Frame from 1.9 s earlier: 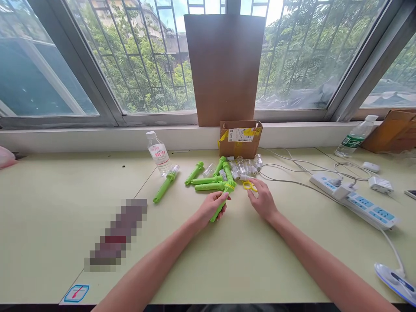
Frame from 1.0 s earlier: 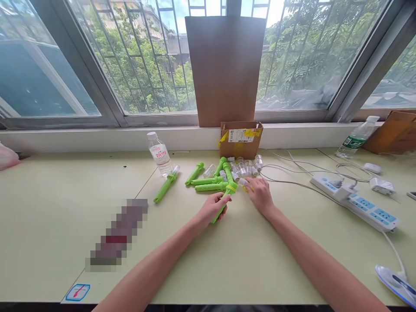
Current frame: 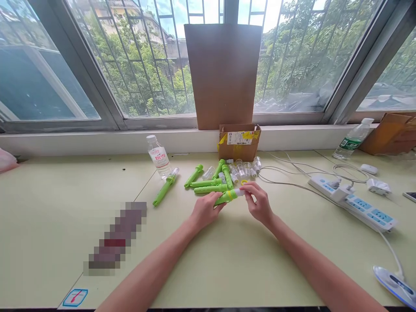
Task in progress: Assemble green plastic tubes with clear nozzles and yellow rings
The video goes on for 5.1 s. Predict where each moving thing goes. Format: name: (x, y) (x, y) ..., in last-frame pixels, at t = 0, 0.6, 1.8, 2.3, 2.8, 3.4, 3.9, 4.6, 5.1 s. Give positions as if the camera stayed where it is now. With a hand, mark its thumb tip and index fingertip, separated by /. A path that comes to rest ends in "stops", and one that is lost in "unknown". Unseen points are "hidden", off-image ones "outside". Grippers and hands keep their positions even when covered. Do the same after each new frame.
small whitish nozzle: (239, 192) (238, 194) (221, 178) (220, 176) (226, 177) (234, 182) (235, 195) (234, 194) (233, 197)
clear plastic cap: (248, 170) (248, 170) (248, 170) (247, 166) (254, 167) (236, 178) (238, 194) stops
left hand: (224, 204)/(223, 197) (222, 204)/(223, 198) (229, 202)/(227, 199) (227, 200)/(225, 196) (227, 199)/(223, 197) (225, 199)/(225, 195) (221, 201)/(222, 194) (217, 197)/(220, 192) (215, 196)/(218, 197)
right hand: (246, 192)/(240, 191) (240, 194)/(236, 190) (248, 176)/(244, 171) (248, 176)/(244, 173) (254, 166)/(253, 162) (246, 168)/(241, 168) (240, 187)/(243, 195) (236, 191)/(236, 196) (231, 199)/(231, 198)

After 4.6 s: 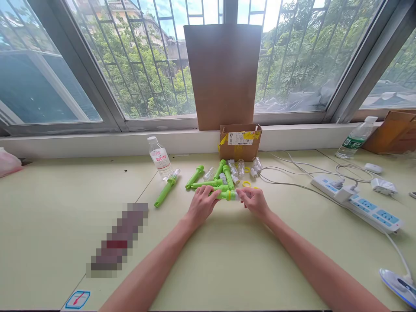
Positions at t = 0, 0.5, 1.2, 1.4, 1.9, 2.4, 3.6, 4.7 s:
small whitish nozzle: (236, 195) (235, 198) (236, 200) (235, 203) (236, 204) (236, 203) hidden (233, 203)
clear plastic cap: (239, 196) (239, 198) (238, 202) (237, 204) (237, 205) (238, 204) hidden (235, 204)
left hand: (219, 198)/(221, 193) (217, 198)/(219, 198) (224, 204)/(226, 197) (222, 204)/(223, 203) (220, 204)/(228, 200) (225, 207)/(227, 197) (225, 207)/(226, 199) (222, 204)/(223, 203)
right hand: (238, 192)/(238, 197) (232, 200)/(233, 199) (236, 194)/(236, 201) (233, 198)/(233, 202) (229, 208)/(227, 199) (231, 206)/(230, 198) (231, 206)/(227, 197) (227, 208)/(227, 201)

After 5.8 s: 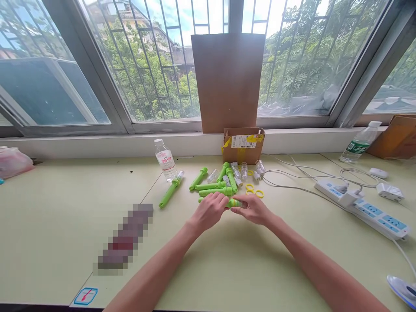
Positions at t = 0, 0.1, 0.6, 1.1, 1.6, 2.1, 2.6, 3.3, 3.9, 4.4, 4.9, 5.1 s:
green plastic tube: (220, 202) (220, 200) (219, 210) (220, 206) (220, 207) (220, 207) (218, 208) (216, 210) (218, 207) (219, 197) (181, 191) (181, 192)
small whitish nozzle: (238, 204) (237, 202) hidden hidden hidden hidden hidden hidden (234, 207) (211, 190) (192, 176) (192, 178)
clear plastic cap: (241, 205) (240, 203) hidden hidden hidden hidden hidden hidden (237, 207) (214, 189) (194, 174) (194, 176)
left hand: (226, 205)/(224, 207) (225, 204)/(224, 206) (227, 214)/(224, 215) (226, 211)/(223, 209) (225, 210)/(224, 209) (229, 211)/(228, 206) (229, 214)/(223, 210) (227, 216)/(225, 211) (227, 209)/(226, 209) (225, 201)/(225, 197) (184, 190)/(184, 178) (183, 192)/(184, 180)
right hand: (231, 210)/(234, 207) (231, 209)/(232, 202) (235, 209)/(228, 206) (229, 214)/(231, 205) (229, 213)/(233, 206) (233, 210)/(231, 203) (232, 212)/(229, 202) (233, 215)/(231, 203) (235, 211)/(235, 208) (234, 203)/(233, 192) (247, 191)/(243, 181) (247, 191)/(244, 182)

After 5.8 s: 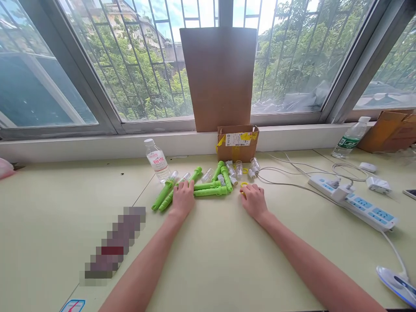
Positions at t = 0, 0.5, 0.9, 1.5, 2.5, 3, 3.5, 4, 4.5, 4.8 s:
green plastic tube: (194, 177) (188, 182) (203, 177) (229, 196) (227, 200) stops
left hand: (188, 190)/(193, 183) (188, 191)/(190, 184) (196, 188)/(200, 178) (213, 203)/(222, 194) (222, 207)/(217, 208) (221, 206)/(217, 207) (221, 207)/(218, 205) stops
right hand: (244, 193)/(241, 194) (248, 190)/(240, 184) (246, 189)/(238, 184) (241, 194)/(236, 191) (240, 191)/(238, 186) (243, 186)/(242, 183) (237, 191)/(237, 191) (238, 192)/(236, 190) (238, 189)/(234, 190) (240, 186)/(234, 189)

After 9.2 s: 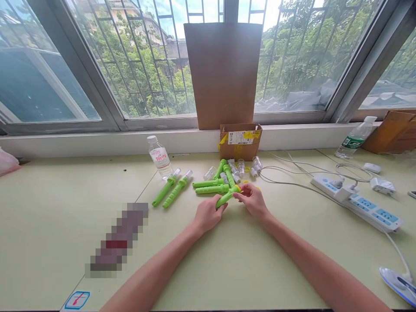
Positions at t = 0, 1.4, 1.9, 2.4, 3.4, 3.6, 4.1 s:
left hand: (225, 204)/(223, 206) (229, 202)/(224, 200) (228, 200)/(224, 205) (225, 198)/(224, 206) (225, 199)/(219, 198) stops

